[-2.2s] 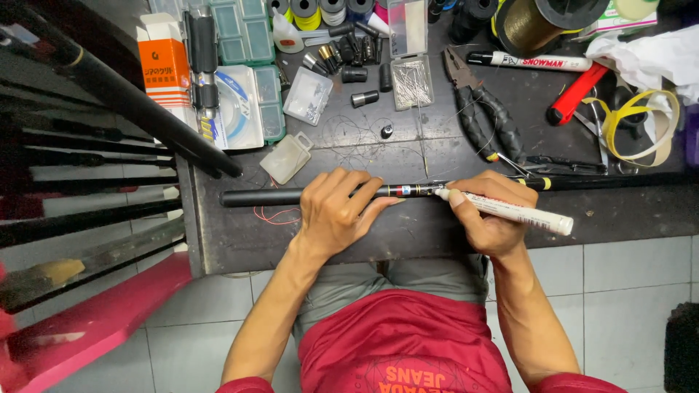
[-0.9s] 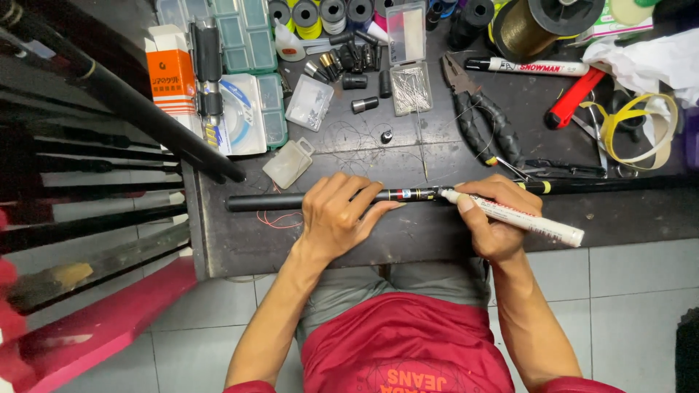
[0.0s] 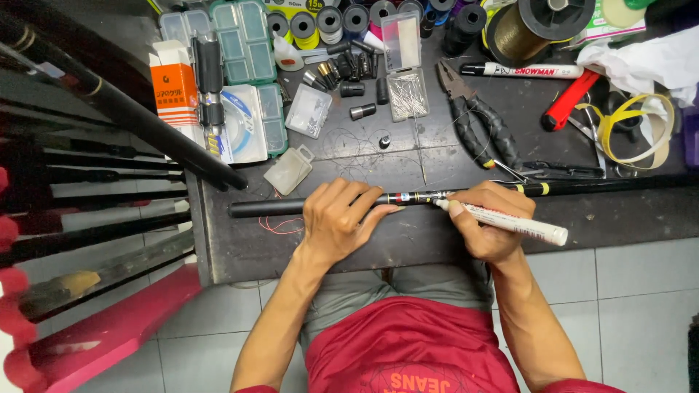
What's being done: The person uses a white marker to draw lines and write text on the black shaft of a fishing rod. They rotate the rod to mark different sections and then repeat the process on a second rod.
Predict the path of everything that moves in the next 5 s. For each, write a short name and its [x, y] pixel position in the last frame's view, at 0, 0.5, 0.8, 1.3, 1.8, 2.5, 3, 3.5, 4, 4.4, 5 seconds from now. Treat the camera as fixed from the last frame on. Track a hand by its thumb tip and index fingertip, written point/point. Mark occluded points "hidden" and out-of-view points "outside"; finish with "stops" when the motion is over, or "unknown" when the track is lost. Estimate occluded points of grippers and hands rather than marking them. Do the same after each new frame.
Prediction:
white marker pen: [502, 219] [499, 220] [499, 221] [499, 222] [504, 221] [503, 222] [499, 222] [497, 223] [514, 223] [512, 223] [596, 247]
right hand: [448, 198]/[448, 204] [446, 197]/[447, 201] [445, 199]/[445, 203] [446, 200]/[444, 204] [452, 198]/[449, 200] [451, 199]/[447, 204] [449, 201]/[447, 205] [447, 202]/[446, 206] [461, 200]/[457, 199] [459, 203]/[456, 198] [562, 214]/[563, 190]

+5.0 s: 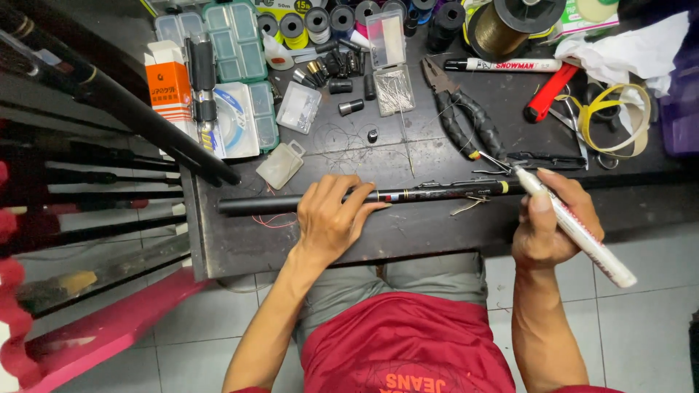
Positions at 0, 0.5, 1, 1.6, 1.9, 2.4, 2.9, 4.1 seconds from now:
white marker pen: [575, 227] [583, 227] [516, 209] [505, 199] [500, 189] [503, 171] [508, 168] [473, 184]
black fishing rod with metal reel seat: [476, 190] [459, 201] [411, 209] [390, 206] [390, 197] [390, 185] [393, 182] [387, 191]
left hand: [387, 199]/[370, 188] [360, 210]/[347, 203] [305, 226]/[295, 221] [284, 227]/[276, 220] [277, 224]/[269, 218] [307, 220]/[282, 204] [383, 197]/[362, 176] [376, 204]/[372, 186]
right hand: [541, 197]/[542, 174] [560, 192]/[564, 170] [476, 195]/[493, 167] [474, 196]/[476, 168] [485, 183]/[471, 158] [496, 168]/[475, 140] [496, 156]/[487, 136] [415, 183]/[414, 178]

